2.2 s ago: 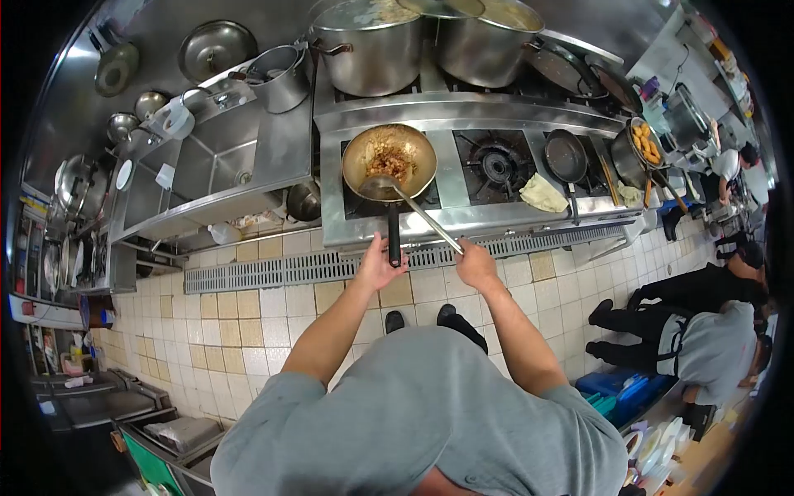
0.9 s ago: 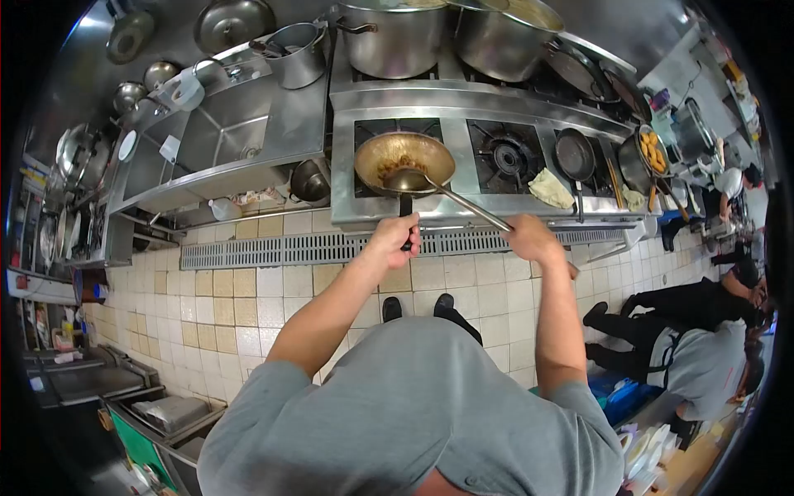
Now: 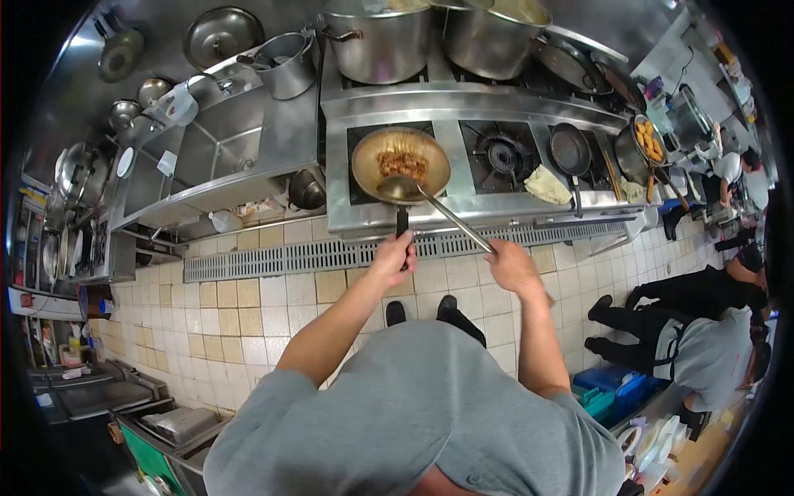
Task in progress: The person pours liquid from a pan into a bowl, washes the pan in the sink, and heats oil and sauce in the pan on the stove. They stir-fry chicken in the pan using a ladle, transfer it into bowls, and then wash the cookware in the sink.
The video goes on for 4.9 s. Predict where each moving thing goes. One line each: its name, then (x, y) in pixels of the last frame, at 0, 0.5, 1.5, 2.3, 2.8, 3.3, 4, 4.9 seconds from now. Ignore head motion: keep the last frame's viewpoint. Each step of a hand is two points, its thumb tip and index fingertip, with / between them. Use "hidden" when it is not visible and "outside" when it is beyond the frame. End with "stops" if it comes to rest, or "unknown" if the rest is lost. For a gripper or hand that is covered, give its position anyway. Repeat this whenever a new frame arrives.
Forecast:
metal ladle with wooden grip: (453, 218) (434, 216) (465, 212) (448, 192) (462, 205) (465, 228) (480, 225) (448, 201)
stir-fried chicken pieces: (402, 166) (391, 151) (390, 166) (390, 141) (387, 168) (388, 166) (396, 174) (390, 139)
left hand: (410, 228)/(408, 236) (408, 235)/(407, 247) (407, 212)/(405, 221) (405, 230)/(404, 240) (409, 212)/(408, 220) (411, 227)/(409, 236) (410, 226)/(408, 239) (411, 242)/(410, 250)
right hand: (490, 252)/(491, 245) (463, 256)/(464, 249) (495, 233)/(493, 227) (474, 220)/(472, 210) (499, 223)/(495, 212) (499, 250)/(491, 237) (511, 236)/(500, 224) (474, 227)/(471, 213)

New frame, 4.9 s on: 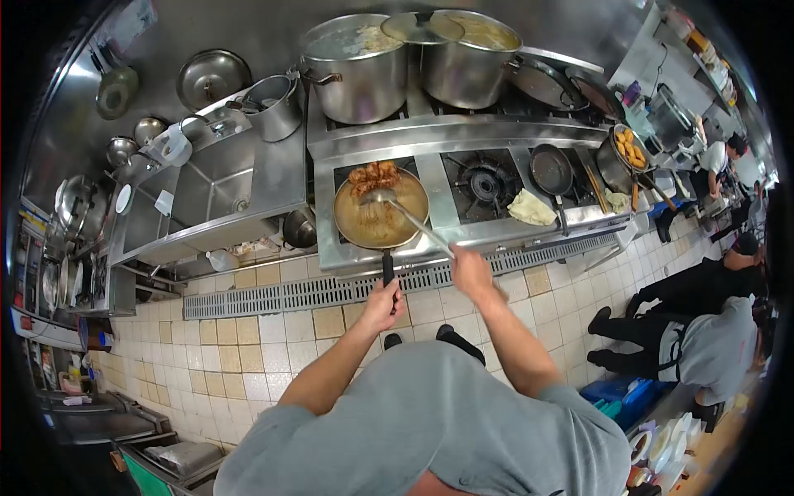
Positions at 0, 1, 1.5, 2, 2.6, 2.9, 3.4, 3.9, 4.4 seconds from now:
golden frying pan with black handle: (381, 208) (380, 209) (377, 208) (377, 195) (374, 193) (374, 195) (370, 196) (406, 134) (467, 318)
metal ladle with wooden grip: (429, 234) (460, 244) (447, 254) (423, 249) (427, 243) (443, 233) (431, 233) (468, 208) (486, 380)
stir-fried chicken pieces: (373, 177) (374, 211) (368, 201) (376, 196) (368, 192) (372, 201) (372, 199) (402, 117) (455, 322)
left hand: (396, 275)/(396, 284) (398, 251)/(397, 261) (394, 261)/(395, 272) (393, 252)/(394, 261) (392, 251)/(392, 259) (391, 240)/(392, 252) (387, 242)/(384, 246) (407, 272)/(408, 264) (432, 378)/(426, 376)
right hand: (456, 257)/(453, 244) (494, 256)/(484, 247) (484, 276)/(477, 260) (459, 280)/(459, 271) (463, 273)/(463, 261) (469, 247)/(468, 242) (451, 284)/(454, 268) (473, 259)/(479, 239) (503, 394)/(491, 395)

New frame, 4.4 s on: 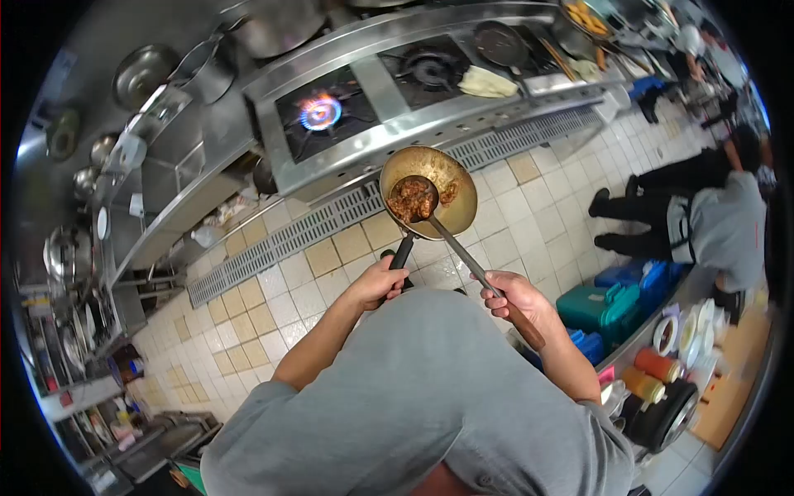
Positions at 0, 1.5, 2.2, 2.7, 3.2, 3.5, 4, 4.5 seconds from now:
golden frying pan with black handle: (428, 193) (682, 285) (657, 227) (649, 216) (651, 194) (626, 183) (588, 202) (611, 200)
metal ladle with wooden grip: (465, 258) (688, 343) (698, 330) (710, 339) (664, 264) (620, 249) (609, 247) (633, 263)
stir-fried chicken pieces: (413, 198) (722, 308) (666, 235) (663, 222) (660, 191) (631, 179) (605, 185) (645, 211)
left hand: (407, 270)/(400, 269) (654, 278)/(653, 278) (629, 249)/(627, 249) (620, 247)/(617, 246) (613, 237)/(609, 233) (598, 238)/(592, 233) (557, 244)/(552, 238) (577, 244)/(571, 239)
right hand: (489, 272)/(476, 275) (686, 355)/(685, 343) (700, 325)/(696, 328) (713, 339)/(712, 336) (655, 289)/(653, 282) (614, 257)/(610, 258) (614, 250)/(605, 250) (633, 269)/(629, 274)

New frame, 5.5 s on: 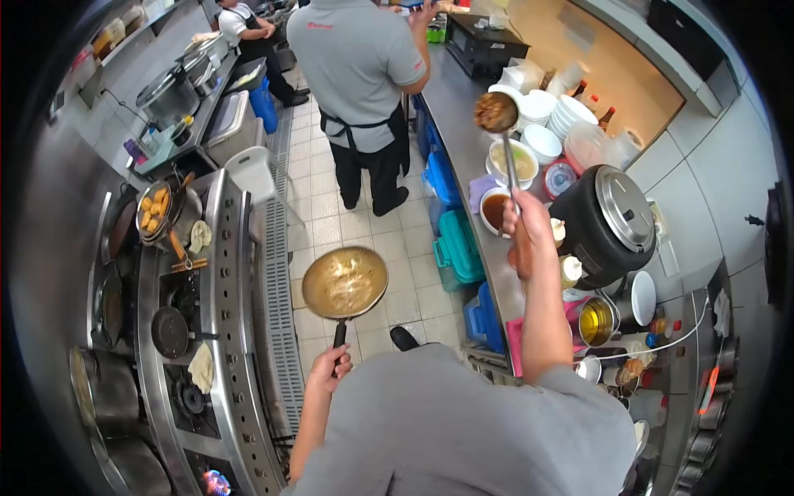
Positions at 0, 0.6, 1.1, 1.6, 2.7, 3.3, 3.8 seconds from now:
golden frying pan with black handle: (345, 283) (279, 360) (295, 342) (300, 360) outside hidden hidden
metal ladle with wooden grip: (511, 177) (515, 140) (516, 135) (480, 159) outside hidden hidden
left hand: (344, 343)/(345, 346) (307, 394)/(308, 397) (317, 380)/(318, 382) (322, 393)/(327, 396) outside outside unknown
right hand: (514, 187)/(508, 195) (509, 142)/(508, 148) (509, 139)/(508, 144) (469, 157)/(466, 167) outside outside/(267, 494) outside

